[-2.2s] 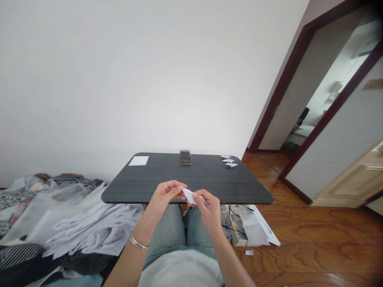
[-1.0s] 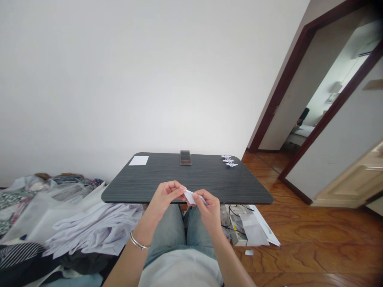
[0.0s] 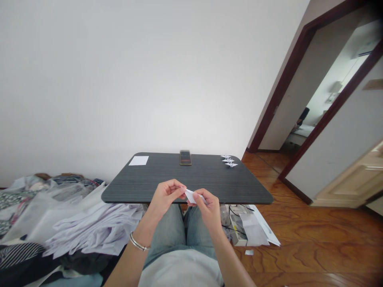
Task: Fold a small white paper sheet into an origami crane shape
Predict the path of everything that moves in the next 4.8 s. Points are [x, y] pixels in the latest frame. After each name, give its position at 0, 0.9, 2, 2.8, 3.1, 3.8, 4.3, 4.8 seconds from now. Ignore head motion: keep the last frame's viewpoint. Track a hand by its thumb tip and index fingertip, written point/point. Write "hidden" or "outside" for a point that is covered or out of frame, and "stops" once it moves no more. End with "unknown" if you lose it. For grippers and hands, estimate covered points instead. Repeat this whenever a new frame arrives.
partly folded white origami paper: [190, 196] [191, 200] [192, 204] [192, 202] [191, 202] [190, 200] stops

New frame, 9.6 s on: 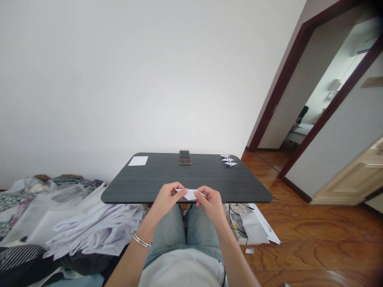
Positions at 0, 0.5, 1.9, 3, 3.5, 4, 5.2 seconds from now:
left hand: [188, 189]/[186, 195] [190, 191]/[186, 197] [185, 192]/[184, 197] [189, 194]/[189, 191] [185, 190]/[188, 189] [184, 189]/[188, 188] [188, 189]/[190, 194]

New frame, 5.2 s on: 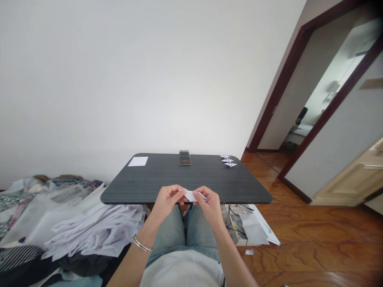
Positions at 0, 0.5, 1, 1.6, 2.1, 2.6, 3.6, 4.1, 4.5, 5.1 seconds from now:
left hand: [188, 190]/[189, 195] [184, 186]/[188, 192] [189, 191]/[187, 195] [184, 186]/[188, 193] [190, 194]/[188, 197] [190, 194]/[189, 199] [186, 200]/[188, 195] [186, 197]/[188, 193] [187, 196]/[184, 195] [187, 197]/[182, 200]
right hand: [194, 192]/[194, 197] [194, 191]/[193, 197] [193, 191]/[192, 197] [195, 192]/[194, 195] [194, 193]/[192, 198] [193, 194]/[191, 200] [195, 191]/[196, 197] [189, 203]/[191, 198] [193, 199]/[195, 200] [197, 195]/[196, 200]

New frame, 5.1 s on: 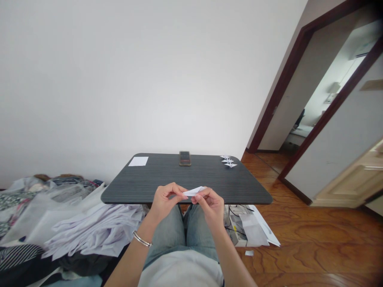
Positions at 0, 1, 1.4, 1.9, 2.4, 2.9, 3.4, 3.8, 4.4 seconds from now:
left hand: [187, 196]/[182, 199] [192, 191]/[185, 190] [191, 190]/[189, 189] [193, 189]/[189, 189] [192, 188]/[188, 188] [193, 188]/[190, 188] [186, 189]/[185, 190] [186, 192]/[182, 194] [183, 191]/[184, 187]
right hand: [197, 195]/[197, 199] [195, 191]/[196, 195] [196, 190]/[196, 192] [194, 190]/[194, 192] [196, 190]/[196, 191] [195, 189]/[198, 191] [198, 189]/[202, 190] stops

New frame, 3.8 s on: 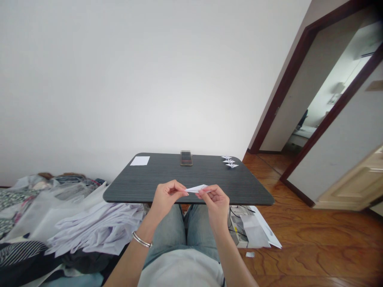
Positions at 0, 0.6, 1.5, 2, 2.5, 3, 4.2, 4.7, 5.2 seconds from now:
left hand: [188, 193]/[185, 195] [186, 192]/[186, 188] [192, 191]/[189, 188] [191, 189]/[191, 186] [191, 188]/[192, 186] [191, 186]/[192, 187] [189, 187]/[186, 181] [184, 191]/[186, 193] [181, 191]/[184, 195]
right hand: [199, 191]/[203, 192] [201, 189]/[205, 190] [201, 191]/[205, 192] [198, 193]/[201, 189] [198, 191]/[199, 193] [198, 191]/[199, 193] [200, 191]/[202, 193] [198, 193]/[200, 194] [195, 196]/[196, 197]

